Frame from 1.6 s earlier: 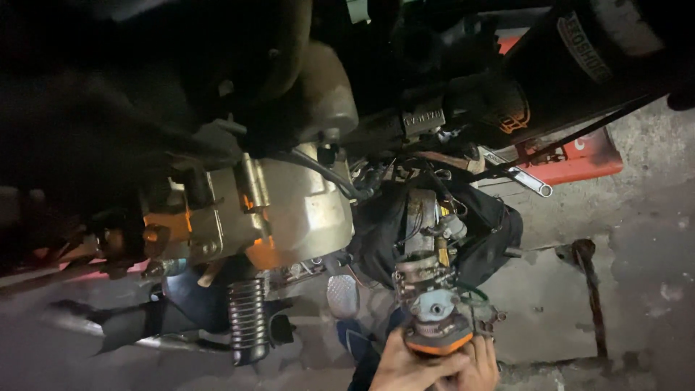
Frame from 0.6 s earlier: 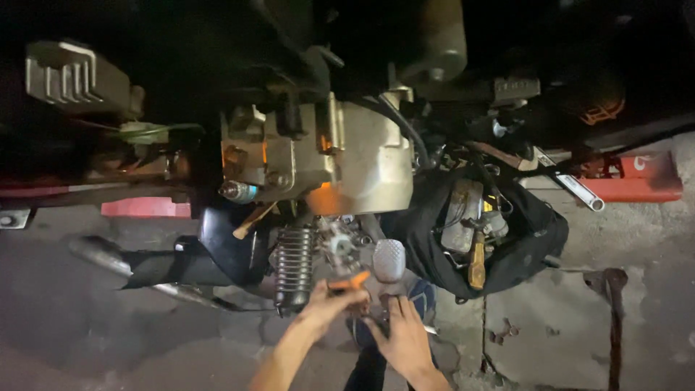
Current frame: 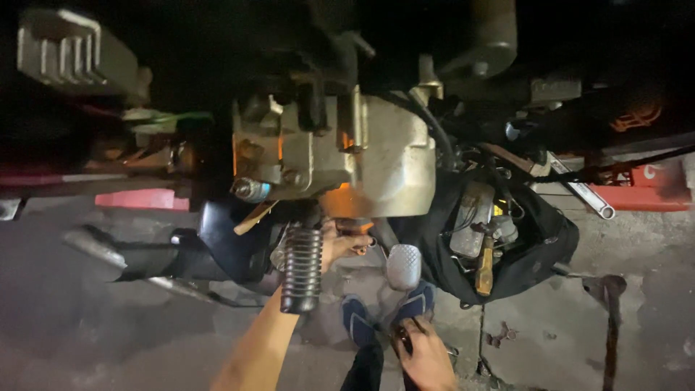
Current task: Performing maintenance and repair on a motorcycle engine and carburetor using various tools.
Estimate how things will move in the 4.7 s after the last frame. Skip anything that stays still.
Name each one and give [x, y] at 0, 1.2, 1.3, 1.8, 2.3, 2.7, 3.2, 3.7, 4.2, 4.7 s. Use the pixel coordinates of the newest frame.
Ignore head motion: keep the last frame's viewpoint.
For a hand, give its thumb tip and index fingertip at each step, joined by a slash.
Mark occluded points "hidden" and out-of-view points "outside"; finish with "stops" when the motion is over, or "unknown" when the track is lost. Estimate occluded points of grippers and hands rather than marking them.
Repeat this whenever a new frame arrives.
carburetor with orange flange: [350, 224] [415, 246] [411, 232] [355, 246] [348, 238] [349, 243] [344, 246] [345, 255] [351, 241] [351, 241]
left hand: [368, 242]/[365, 229] [386, 278]/[383, 268] [376, 269]/[373, 258] [358, 267]/[346, 240] [369, 253]/[361, 243] [354, 249]/[348, 241] [357, 254]/[338, 235] [355, 268]/[330, 245] [337, 294]/[321, 281] [424, 284]/[411, 275]
right hand: [398, 337]/[404, 319] [419, 281]/[432, 258] [421, 275]/[433, 253] [408, 315]/[409, 308] [397, 306]/[399, 297] [404, 303]/[405, 290] [407, 300]/[410, 285] [433, 275]/[428, 283] [442, 262]/[437, 256] [457, 263]/[455, 270]

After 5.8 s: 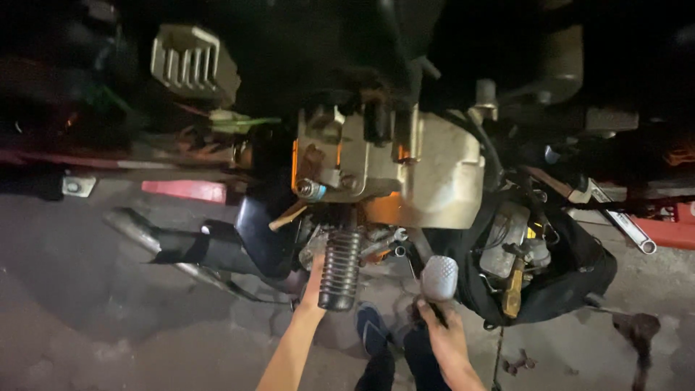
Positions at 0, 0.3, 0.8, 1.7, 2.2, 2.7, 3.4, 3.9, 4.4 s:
left hand: [333, 257]/[345, 253] [322, 285]/[322, 271] [337, 260]/[341, 258] [352, 260]/[343, 258] [356, 261]/[349, 255] [349, 254]/[333, 251] [345, 244]/[328, 234] [340, 249]/[320, 244] [315, 279]/[303, 270]
right hand: [422, 303]/[420, 300] [422, 311]/[419, 312] [416, 319]/[414, 321] [434, 324]/[430, 325] [447, 326]/[443, 327] [450, 317]/[446, 318] [435, 313]/[433, 314] [500, 287]/[511, 279] [504, 288]/[509, 283]

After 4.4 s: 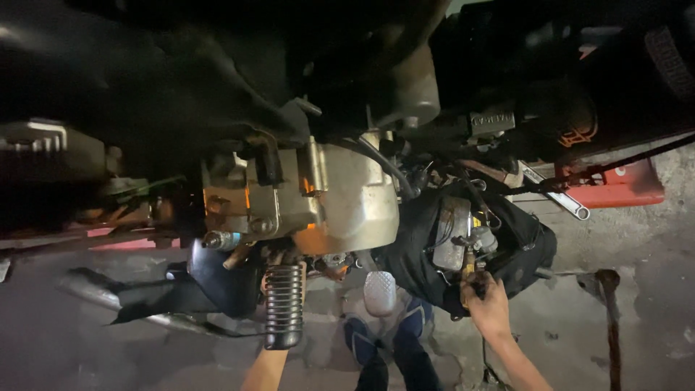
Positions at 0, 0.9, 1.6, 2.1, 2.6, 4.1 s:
small silver ring wrench: hidden hidden [365, 304] [385, 304] [371, 291] hidden
left hand: [285, 310]/[271, 303] [280, 321]/[278, 303] [331, 283]/[327, 273] [344, 235]/[345, 222] [338, 230]/[341, 221] [286, 276]/[292, 268]
right hand: [466, 286]/[470, 280] [427, 294]/[428, 291] [374, 323]/[373, 320] [392, 319]/[387, 323] [379, 309]/[376, 314] [323, 314]/[324, 300]

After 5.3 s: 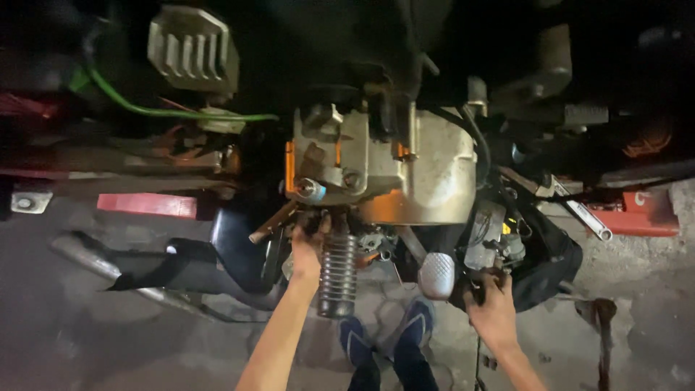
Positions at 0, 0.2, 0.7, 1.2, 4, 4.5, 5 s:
left hand: [308, 223]/[315, 212] [311, 223]/[318, 212] [318, 240]/[317, 231] [331, 232]/[324, 238] unknown
right hand: [469, 289]/[475, 272] [473, 285]/[481, 271] [485, 295]/[490, 272] [499, 367]/[494, 359] [417, 320]/[419, 308] [415, 287]/[441, 268] [412, 296]/[431, 280]

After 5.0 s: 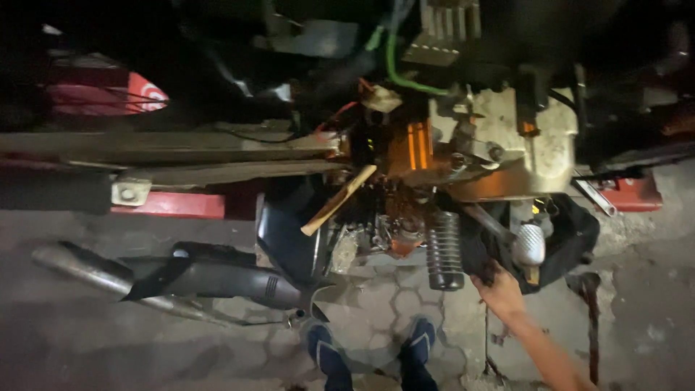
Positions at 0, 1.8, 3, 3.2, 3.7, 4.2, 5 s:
long metal wrench handle with socket: hidden hidden [450, 279] [462, 284] [459, 342] outside [508, 118]
left hand: [298, 372]/[293, 380] outside/[305, 389] [398, 234]/[369, 230] [394, 235]/[383, 232] [388, 268]/[380, 259] outside/[346, 384] [475, 111]/[446, 81]
right hand: [474, 276]/[488, 259] [391, 303]/[390, 296] [462, 272]/[474, 266] [484, 284]/[488, 280] [518, 319]/[510, 316] [490, 351]/[490, 336] [553, 155]/[557, 122]

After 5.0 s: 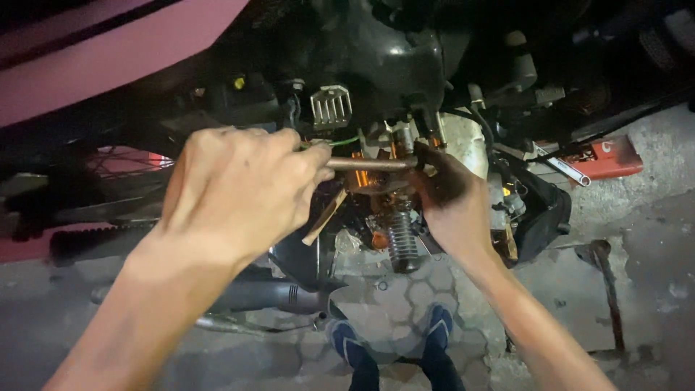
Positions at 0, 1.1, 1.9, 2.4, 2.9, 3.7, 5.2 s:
long metal wrench handle with socket: [361, 164] [367, 368] [496, 309] [483, 310] [477, 277] [430, 165] [428, 231]
left hand: [315, 175]/[303, 160] [400, 361]/[402, 343] [517, 306]/[509, 304] [502, 309]/[492, 308] [443, 254]/[426, 243] [408, 191]/[424, 145] [417, 261]/[422, 226]
right hand: [413, 174]/[414, 152] [444, 331]/[447, 309] [503, 288]/[496, 299] [492, 295]/[484, 306] [506, 291]/[502, 270] [432, 300]/[419, 299] [451, 303]/[446, 288]

